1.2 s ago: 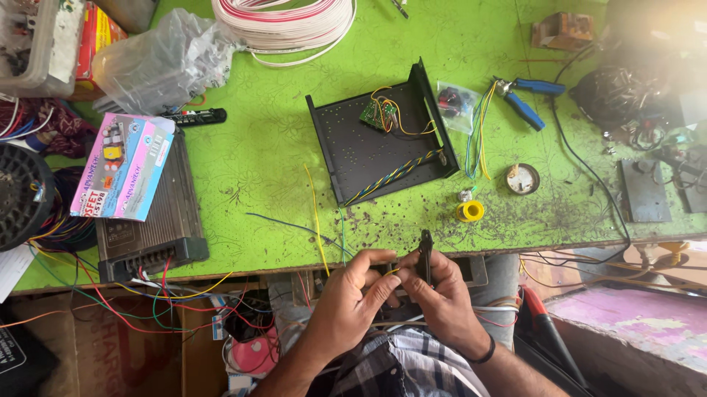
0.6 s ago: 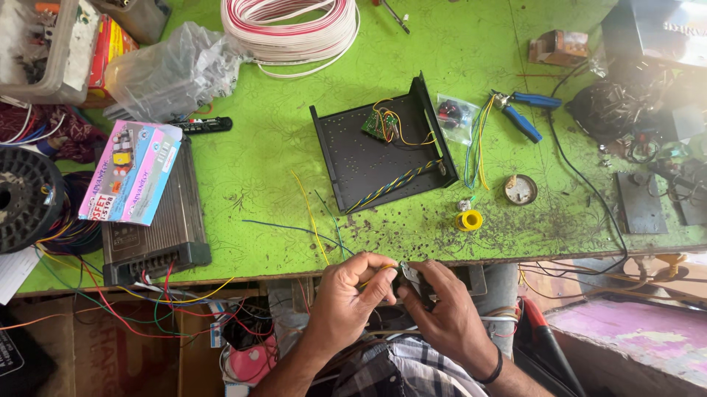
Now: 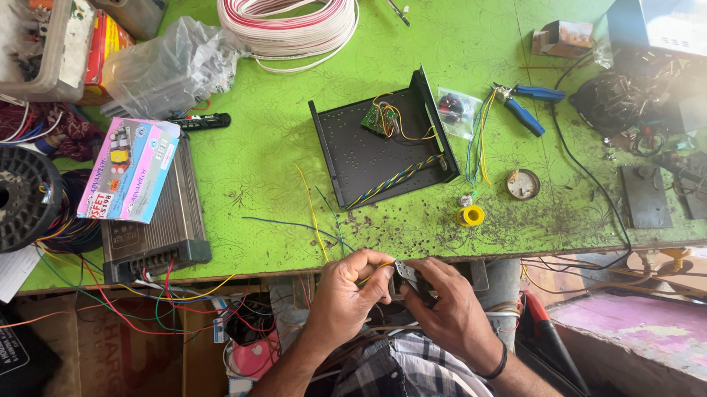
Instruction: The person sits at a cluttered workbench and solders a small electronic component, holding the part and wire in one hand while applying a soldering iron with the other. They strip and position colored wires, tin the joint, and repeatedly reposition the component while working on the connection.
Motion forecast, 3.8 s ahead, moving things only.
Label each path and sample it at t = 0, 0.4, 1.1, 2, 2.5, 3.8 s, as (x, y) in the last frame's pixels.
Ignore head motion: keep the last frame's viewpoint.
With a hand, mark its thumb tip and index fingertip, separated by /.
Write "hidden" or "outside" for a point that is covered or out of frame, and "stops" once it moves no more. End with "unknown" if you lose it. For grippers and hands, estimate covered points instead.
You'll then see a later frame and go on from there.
black wire cutters with red-trimmed handles: (420, 286) (419, 288) (422, 273) (422, 265) (423, 283) (414, 283)
left hand: (390, 270)/(395, 267) (389, 272)/(394, 268) (381, 260)/(386, 263) stops
right hand: (405, 292)/(407, 264) (408, 293)/(405, 272) (405, 297)/(396, 292) (396, 264)/(398, 261) (405, 286)/(411, 259) (404, 288)/(403, 262)

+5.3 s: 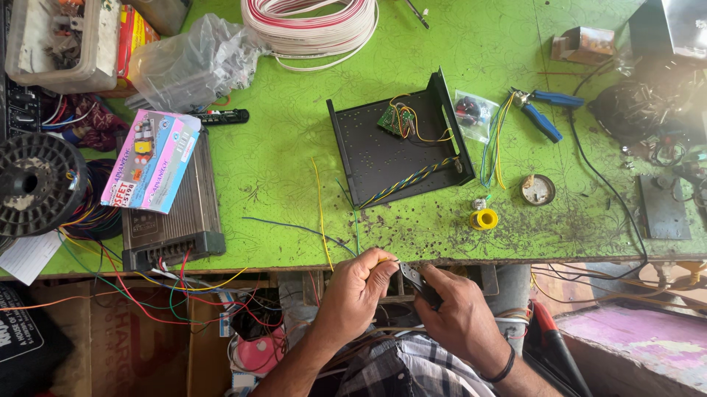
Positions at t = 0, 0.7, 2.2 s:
black wire cutters with red-trimmed handles: (424, 290) (416, 286) (586, 172)
bunch of yellow, green and blue wires: (347, 250) (344, 242) (369, 237)
left hand: (398, 265)/(398, 268) (397, 259)/(397, 268) (416, 253)/(419, 258)
right hand: (416, 298)/(419, 276) (407, 309)/(400, 302) (433, 282)/(429, 244)

